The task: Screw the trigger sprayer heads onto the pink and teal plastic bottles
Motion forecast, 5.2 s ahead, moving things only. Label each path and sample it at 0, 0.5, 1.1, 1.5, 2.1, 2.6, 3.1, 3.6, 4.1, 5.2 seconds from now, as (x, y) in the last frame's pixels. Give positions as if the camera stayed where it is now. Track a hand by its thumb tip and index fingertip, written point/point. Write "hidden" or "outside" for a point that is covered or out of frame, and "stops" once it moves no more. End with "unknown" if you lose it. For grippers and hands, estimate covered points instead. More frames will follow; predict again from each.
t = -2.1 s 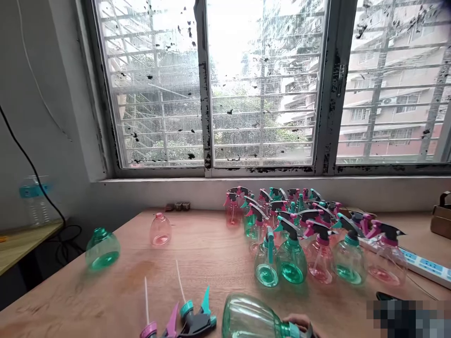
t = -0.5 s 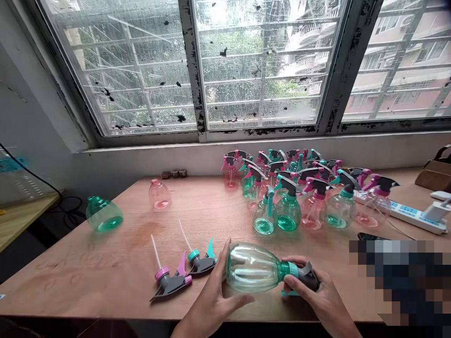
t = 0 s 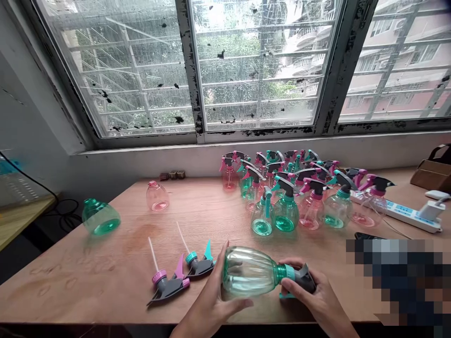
left hand: (249, 300)/(226, 242) (248, 301)/(226, 243) (246, 295)/(227, 243) (249, 298)/(226, 243) (248, 296)/(228, 244) (247, 295)/(228, 245) (248, 295)/(226, 243) (249, 297)/(230, 244) (244, 291)/(231, 247) (244, 294)/(225, 245)
right hand: (282, 278)/(279, 267) (281, 278)/(279, 268) (282, 276)/(279, 266) (283, 283)/(280, 270) (282, 282)/(280, 271) (282, 283)/(279, 272) (283, 282)/(280, 271) (283, 283)/(280, 272) (281, 287)/(278, 274) (280, 287)/(279, 278)

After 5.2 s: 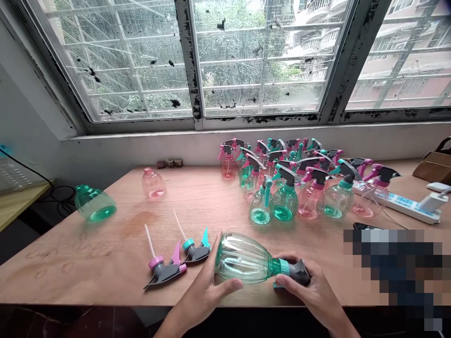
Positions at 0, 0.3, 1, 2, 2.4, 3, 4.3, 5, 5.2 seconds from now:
left hand: (239, 281)/(221, 234) (244, 286)/(220, 230) (239, 279)/(223, 233) (241, 284)/(221, 232) (242, 284)/(221, 231) (242, 284)/(220, 232) (244, 289)/(223, 232) (248, 293)/(223, 229) (248, 295)/(222, 230)

